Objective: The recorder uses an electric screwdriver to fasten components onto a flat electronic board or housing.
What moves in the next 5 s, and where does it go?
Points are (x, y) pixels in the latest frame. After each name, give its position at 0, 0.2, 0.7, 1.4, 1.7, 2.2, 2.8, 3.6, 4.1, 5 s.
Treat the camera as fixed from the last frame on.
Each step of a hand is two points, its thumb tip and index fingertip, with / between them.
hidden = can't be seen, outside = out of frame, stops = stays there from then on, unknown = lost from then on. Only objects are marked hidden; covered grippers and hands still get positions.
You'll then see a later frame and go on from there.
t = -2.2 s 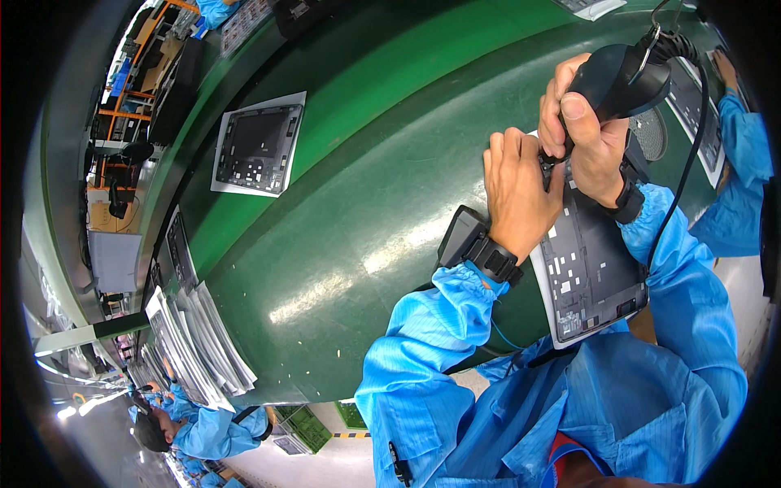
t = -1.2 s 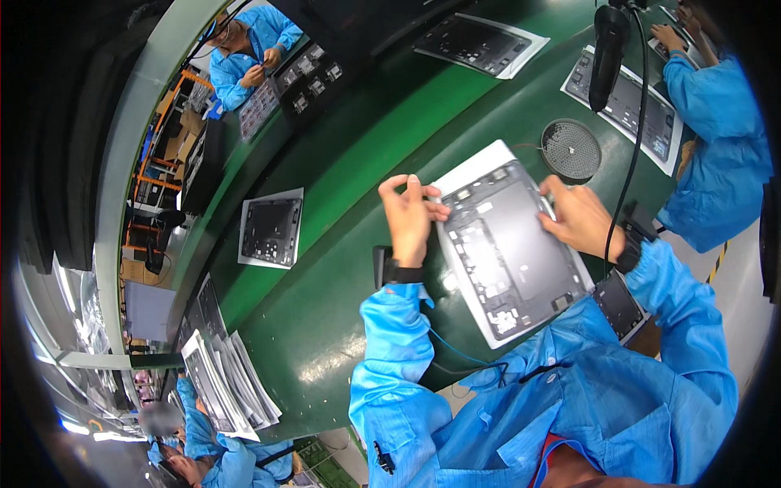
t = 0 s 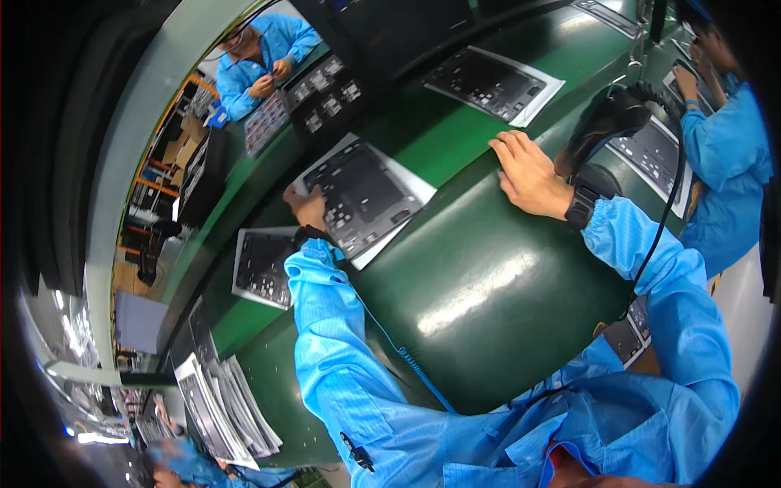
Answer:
black electric screwdriver: (600, 126) (600, 126) (600, 126) (600, 126) (625, 153) (645, 131) (638, 136) (643, 132) (570, 161) (572, 163)
dark tablet housing on white sheet: (491, 85) (491, 85) (489, 78) (493, 159) (529, 263) (573, 288) (577, 268) (568, 275) (551, 297) (548, 300)
left hand: (322, 180)/(295, 181) (405, 131)/(404, 126) (489, 115)/(490, 113) (456, 189)/(455, 181) (511, 311)/(494, 291) (515, 256)/(502, 237) (516, 252)/(513, 239) (517, 252)/(513, 238) stops
right hand: (510, 169)/(498, 140) (557, 139)/(542, 109) (539, 111)/(533, 102) (646, 218)/(565, 153) (623, 198)/(612, 140) (642, 127)/(628, 114) (628, 127)/(612, 123) (628, 124)/(613, 121) (535, 176)/(520, 174) (529, 181)/(518, 184)

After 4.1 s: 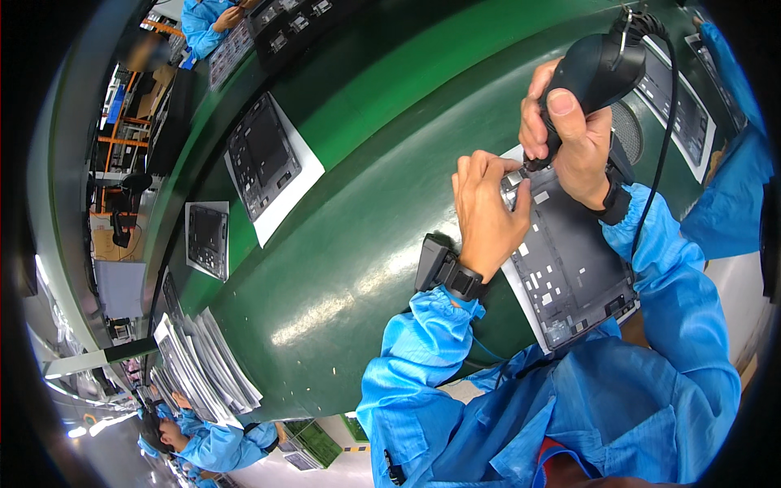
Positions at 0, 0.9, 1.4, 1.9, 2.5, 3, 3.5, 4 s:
black electric screwdriver: (583, 85) (589, 86) (592, 87) (591, 89) (653, 74) (650, 76) (667, 72) (571, 81)
dark tablet housing on white sheet: (567, 254) (566, 257) (564, 258) (568, 256) (587, 227) (588, 226) (578, 235) (560, 264)
left hand: (524, 184)/(515, 168) (523, 185)/(516, 169) (525, 184)/(517, 170) (528, 181)/(520, 165) (519, 188)/(514, 171) (520, 189)/(515, 172) (519, 187)/(514, 170) (525, 185)/(493, 146)
right hand: (553, 85)/(527, 85) (544, 91)/(526, 98) (541, 104)/(528, 103) (543, 106)/(530, 100) (653, 52)/(629, 47) (645, 54)/(623, 53) (668, 53)/(638, 41) (514, 100)/(501, 108)

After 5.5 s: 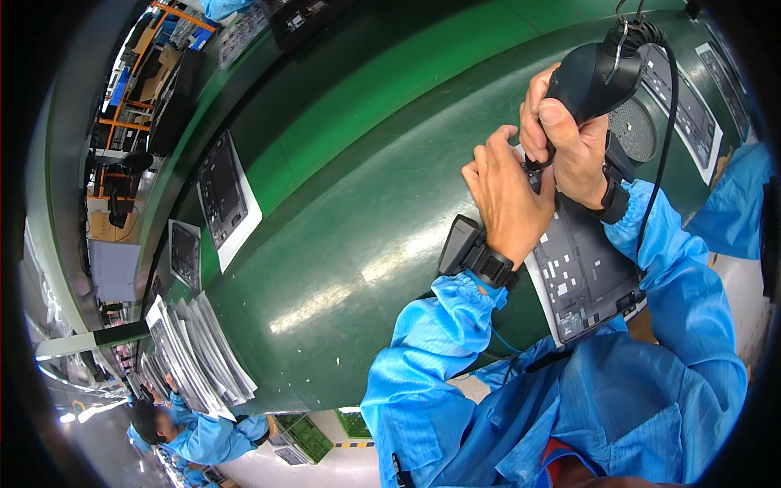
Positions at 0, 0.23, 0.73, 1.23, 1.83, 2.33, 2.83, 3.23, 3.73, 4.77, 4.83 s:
black electric screwdriver: (583, 90) (580, 89) (625, 35) (625, 35) (625, 35) (625, 35) (663, 78) (674, 90) (661, 96) (667, 82) (674, 93)
dark tablet housing on white sheet: (582, 250) (582, 250) (585, 239) (491, 188) (342, 73) stops
dark tablet housing on white sheet: (679, 107) (679, 107) (679, 107) (679, 107) (667, 80) (557, 4) (527, 189) (579, 236) stops
left hand: (543, 171)/(512, 127) (543, 171)/(512, 127) (489, 176)/(477, 162) (416, 151)/(388, 130) (427, 32)/(428, 25) (524, 28)/(526, 19) (490, 232)/(479, 198) (516, 260)/(495, 227) (539, 181)/(537, 164) stops
right hand: (540, 102)/(528, 101) (539, 104)/(528, 101) (635, 119)/(629, 87) (634, 162)/(643, 148) (682, 145)/(684, 131) (669, 79)/outside (707, 63)/(696, 41) (703, 77)/(686, 67) (681, 67)/(664, 61) (665, 55)/(652, 53) (682, 62)/(658, 53)

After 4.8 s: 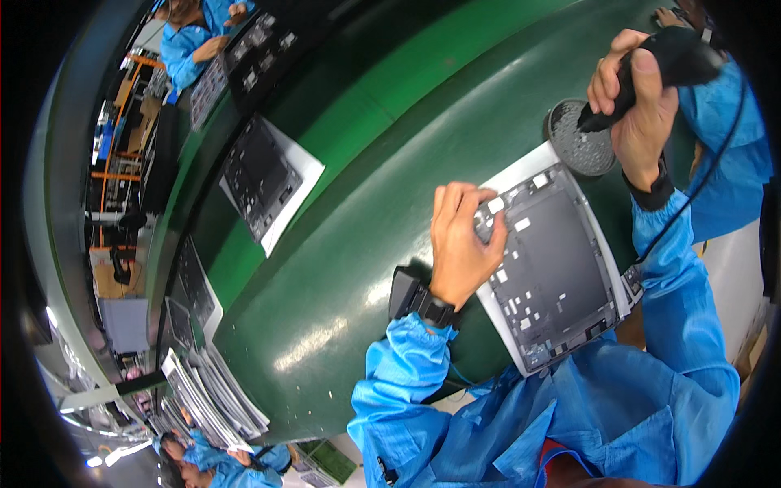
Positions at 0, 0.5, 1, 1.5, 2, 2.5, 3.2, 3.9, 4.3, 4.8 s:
black electric screwdriver: (649, 73) (575, 109) (575, 109) (572, 114) (568, 113) (603, 91) (641, 62) (659, 61) (553, 117) (552, 114)
dark tablet housing on white sheet: (549, 264) (545, 278) (544, 278) (546, 279) (547, 273) (548, 267) (557, 256) (549, 265) (531, 291) (525, 296)
right hand: (639, 53)/(610, 47) (524, 131)/(505, 126) (523, 133)/(504, 127) (515, 144)/(502, 137) (505, 146)/(500, 141) (561, 85)/(545, 83) (624, 40)/(612, 45) (635, 40)/(608, 36) (491, 146)/(478, 138) unknown

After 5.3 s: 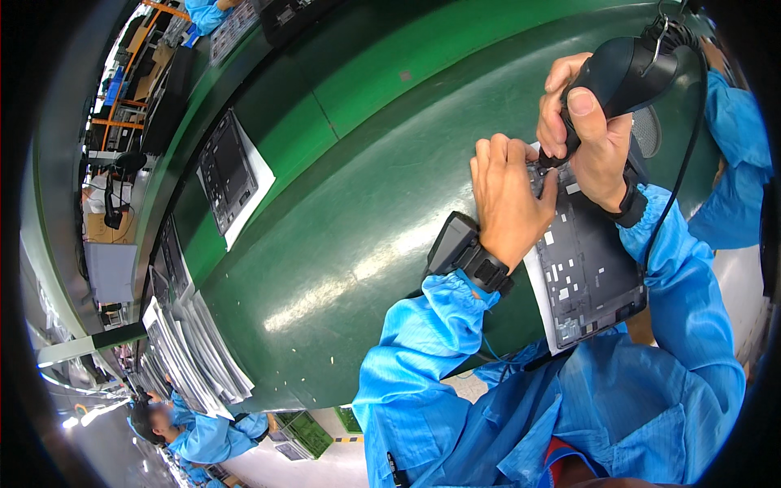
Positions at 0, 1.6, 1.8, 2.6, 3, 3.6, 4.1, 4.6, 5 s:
black electric screwdriver: (610, 85) (666, 101) (665, 104) (665, 105) (665, 106) (651, 101) (623, 88) (616, 89) (613, 89)
left hand: (547, 176)/(531, 156) (553, 167)/(541, 170) (549, 168)/(538, 170) (552, 167)/(538, 171) (552, 166)/(539, 170) (555, 171)/(539, 156) (555, 172)/(537, 153) (554, 171)/(536, 155) (551, 171)/(535, 160)
right hand: (569, 86)/(548, 84) (678, 95)/(618, 74) (676, 102)/(617, 80) (666, 108)/(610, 85) (667, 109)/(611, 85) (635, 110)/(590, 84) (592, 95)/(560, 86) (580, 94)/(556, 89) (570, 102)/(558, 96)

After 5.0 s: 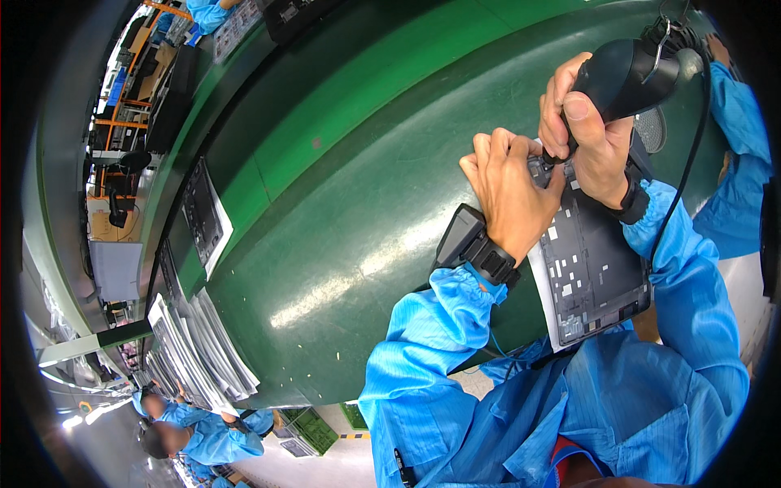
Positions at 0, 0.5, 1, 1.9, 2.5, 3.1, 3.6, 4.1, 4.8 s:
black electric screwdriver: (613, 85) (610, 86) (638, 54) (668, 51) (668, 51) (668, 51) (680, 57) (689, 79) (675, 66)
dark tablet housing on white sheet: (589, 251) (590, 250) (588, 244) (435, 132) (314, 92) stops
dark tablet housing on white sheet: hidden hidden outside outside outside (526, 103) (583, 223) stops
left hand: (554, 168)/(538, 157) (555, 167)/(537, 157) (536, 167)/(514, 139) (352, 101)/(334, 91) outside/(469, 20) (504, 150)/(502, 141) (534, 268)/(508, 254) (531, 169)/(528, 155) (532, 172)/(529, 156)
right hand: (569, 99)/(558, 93) (565, 93)/(555, 89) (619, 51)/(587, 32) (637, 30)/(630, 10) outside unknown

